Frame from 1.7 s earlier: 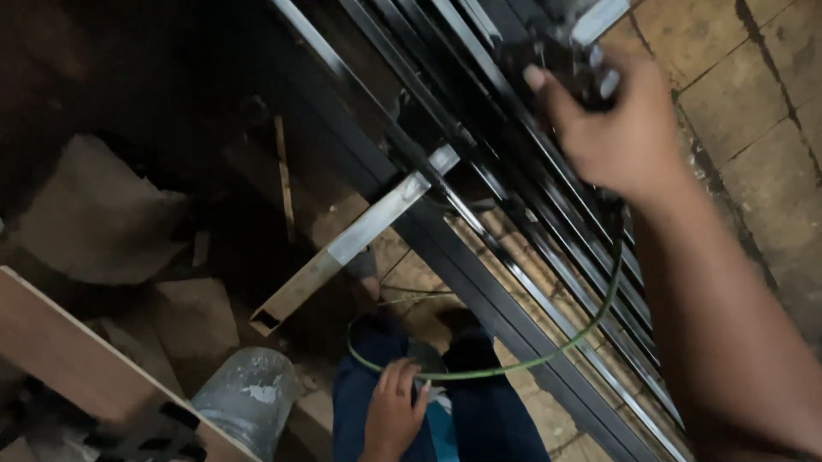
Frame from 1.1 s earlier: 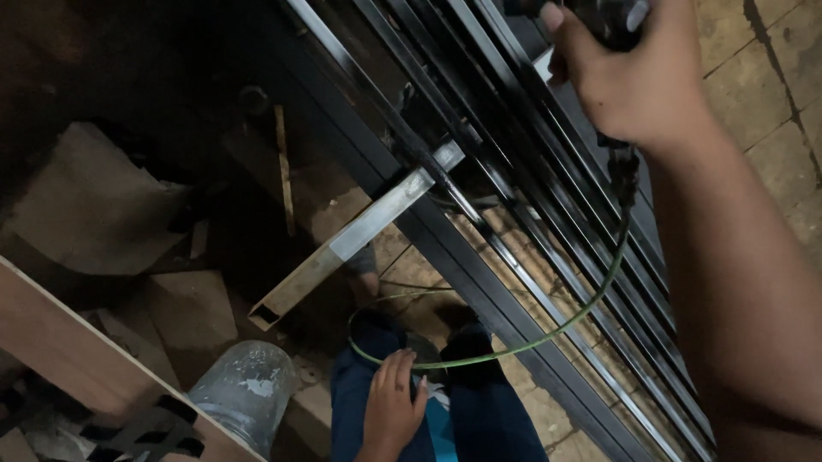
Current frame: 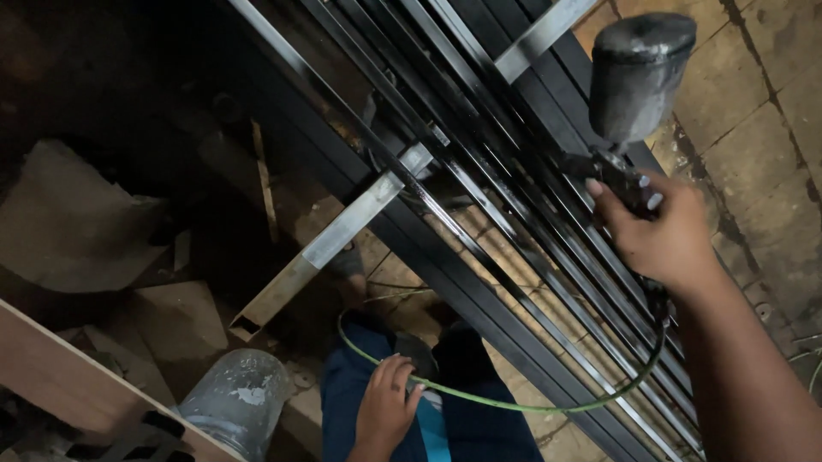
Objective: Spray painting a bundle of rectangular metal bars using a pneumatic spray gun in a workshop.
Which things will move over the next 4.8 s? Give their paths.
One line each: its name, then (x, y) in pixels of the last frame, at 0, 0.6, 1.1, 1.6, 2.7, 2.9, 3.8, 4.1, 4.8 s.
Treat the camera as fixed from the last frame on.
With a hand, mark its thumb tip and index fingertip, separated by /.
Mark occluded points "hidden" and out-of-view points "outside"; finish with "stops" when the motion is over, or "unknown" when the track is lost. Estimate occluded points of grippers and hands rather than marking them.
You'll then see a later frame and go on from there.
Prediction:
metal pneumatic spray gun: (622, 157) (568, 73) (555, 4) (561, 11) (591, 97) (572, 76) (574, 82) outside (590, 39)
green air hose: (527, 408) (511, 374) (503, 339) (504, 341) (522, 387) (513, 378) (509, 327) (520, 333) (528, 365)
left hand: (422, 385)/(414, 365) (420, 381)/(407, 349) (410, 377)/(390, 344) (408, 377)/(390, 347) (410, 382)/(399, 351) (409, 380)/(396, 350) (408, 372)/(397, 344) (414, 372)/(403, 343) (414, 374)/(404, 344)
right hand: (592, 185)/(598, 215) (541, 108)/(549, 134) outside/(509, 28) outside/(509, 43) (565, 134)/(574, 164) (551, 106)/(559, 139) (517, 22)/(491, 33) outside/(530, 18) (567, 72)/(574, 102)

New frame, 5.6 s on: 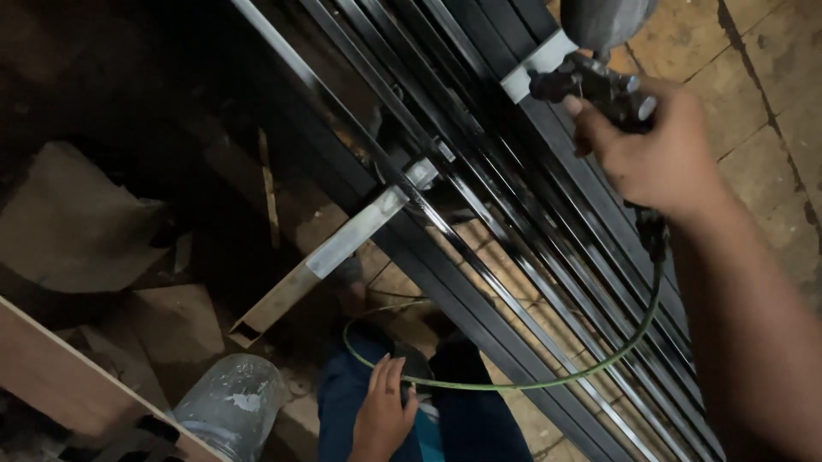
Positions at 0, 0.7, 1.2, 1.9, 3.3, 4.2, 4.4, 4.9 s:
metal pneumatic spray gun: (596, 74) (598, 71) (628, 138) (581, 58) (574, 76) (552, 13) (569, 41) (623, 127)
green air hose: (527, 386) (521, 380) (525, 406) (510, 373) (498, 382) (503, 354) (509, 365) (519, 400)
right hand: (572, 105)/(582, 131) (570, 97)/(577, 136) (605, 171)/(607, 205) (548, 75)/(556, 114) (547, 106)/(556, 136) (515, 21)/(530, 47) (537, 64)/(545, 93) (597, 156)/(602, 194)

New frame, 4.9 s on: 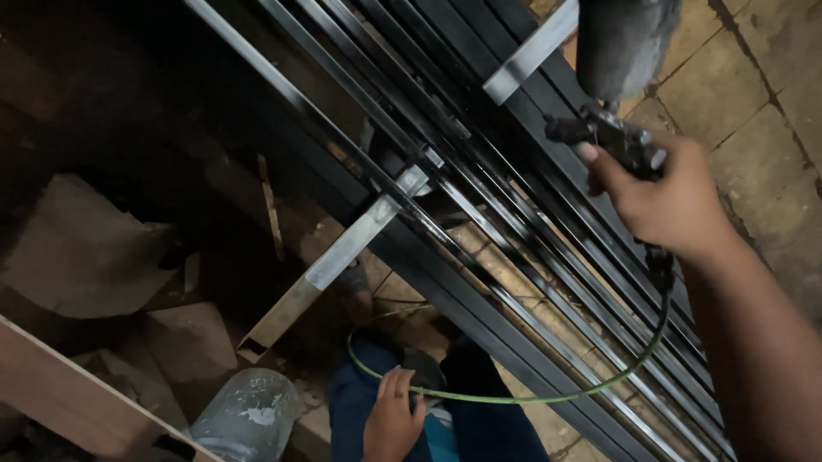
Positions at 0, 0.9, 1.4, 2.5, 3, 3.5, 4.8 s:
metal pneumatic spray gun: (609, 121) (510, 16) (509, 45) (547, 176) (489, 118) (431, 51) (550, 237)
green air hose: (532, 400) (502, 355) (507, 374) (507, 418) (500, 399) (488, 376) (499, 434)
left hand: (422, 395)/(414, 371) (415, 391)/(409, 374) (417, 397)/(412, 381) (422, 390)/(415, 388) (419, 392)/(410, 396) (417, 391)/(411, 397) (419, 396)/(413, 402)
right hand: (585, 151)/(593, 188) (475, 23)/outside (480, 67)/(497, 88) (534, 217)/(537, 219) (470, 149)/(489, 175) (401, 74)/(421, 102) (536, 283)/(534, 267)

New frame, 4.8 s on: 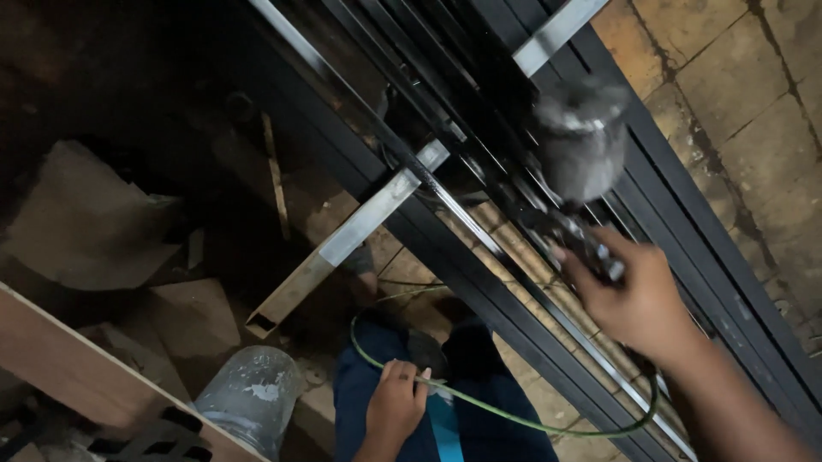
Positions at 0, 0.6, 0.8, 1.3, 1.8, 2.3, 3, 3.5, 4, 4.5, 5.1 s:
metal pneumatic spray gun: (574, 216) (516, 227) (472, 180) (360, 42) (384, 59) (340, 47) outside (351, 48) (388, 94) outside outside
green air hose: (503, 415) (473, 402) (466, 396) (459, 364) (428, 383) (426, 373) (442, 351) (456, 377) (451, 391) (440, 361) (424, 341)
left hand: (424, 376)/(418, 382) (420, 370)/(410, 378) (413, 371)/(402, 389) (414, 370)/(403, 370) (409, 377)/(409, 374) (389, 372)/(384, 360) (400, 367)/(395, 360) (400, 379)/(396, 371) (389, 384)/(387, 383) (394, 374)/(389, 364) (384, 367)/(384, 360)
right hand: (558, 262)/(555, 247) (498, 279)/(501, 272) (455, 224)/(469, 215) (342, 92)/(369, 118) (364, 144)/(368, 139) (322, 107)/(335, 110) (224, 8)/(243, 27) (326, 109)/(340, 113) (365, 148)/(374, 152) (276, 66)/(296, 77) outside

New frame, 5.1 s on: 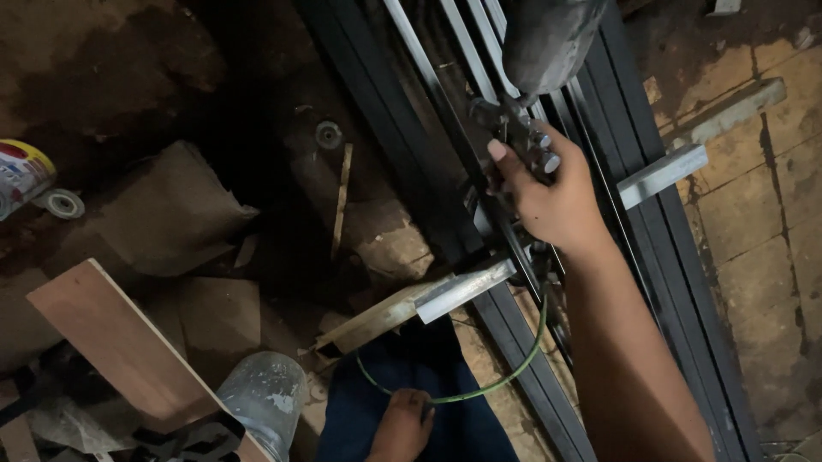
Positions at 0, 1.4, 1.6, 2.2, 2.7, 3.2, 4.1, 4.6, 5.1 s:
metal pneumatic spray gun: (527, 110) (581, 242) (576, 217) (560, 134) (571, 103) (577, 170) (575, 144) (577, 126) (601, 206)
green air hose: (470, 395) (488, 449) (491, 437) (497, 403) (496, 389) (497, 418) (497, 411) (505, 401) (504, 436)
left hand: (431, 411)/(430, 404) (435, 435)/(429, 431) (438, 429)/(432, 424) (452, 411)/(449, 400) (456, 404)/(451, 391) (448, 417)/(445, 407) (454, 414)/(448, 416) (456, 406)/(451, 403) (447, 425)/(444, 422)
right hand: (491, 145)/(500, 155) (553, 278)/(552, 285) (546, 252)/(546, 259) (531, 167)/(542, 186) (539, 128)/(545, 147) (546, 201)/(557, 217) (543, 172)/(548, 178) (544, 154)/(554, 179) (568, 238)/(574, 255)

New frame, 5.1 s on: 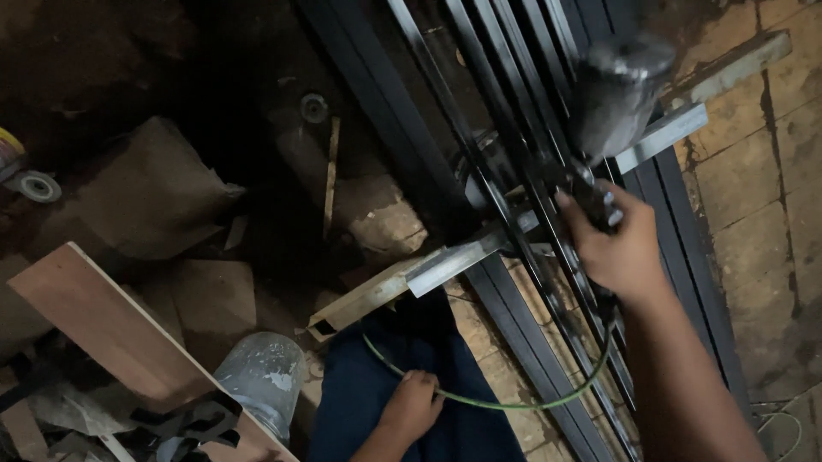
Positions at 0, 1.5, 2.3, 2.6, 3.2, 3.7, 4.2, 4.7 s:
metal pneumatic spray gun: (593, 164) (593, 58) (603, 121) (619, 165) (615, 136) (625, 44) (622, 102) (635, 186)
green air hose: (498, 406) (496, 359) (502, 383) (505, 399) (506, 390) (503, 349) (505, 370) (495, 397)
left hand: (442, 396)/(439, 394) (453, 374)/(446, 367) (451, 384)/(447, 372) (452, 392)/(447, 391) (457, 390)/(451, 387) (460, 371)/(453, 358) (458, 378)/(451, 368) (443, 395)/(437, 392)
right hand: (559, 200)/(565, 218) (559, 81)/(577, 114) (567, 149)/(583, 176) (586, 196)/(597, 217) (581, 167)/(584, 191) (588, 60)/(603, 89) (585, 131)/(606, 165) (601, 226)/(610, 247)

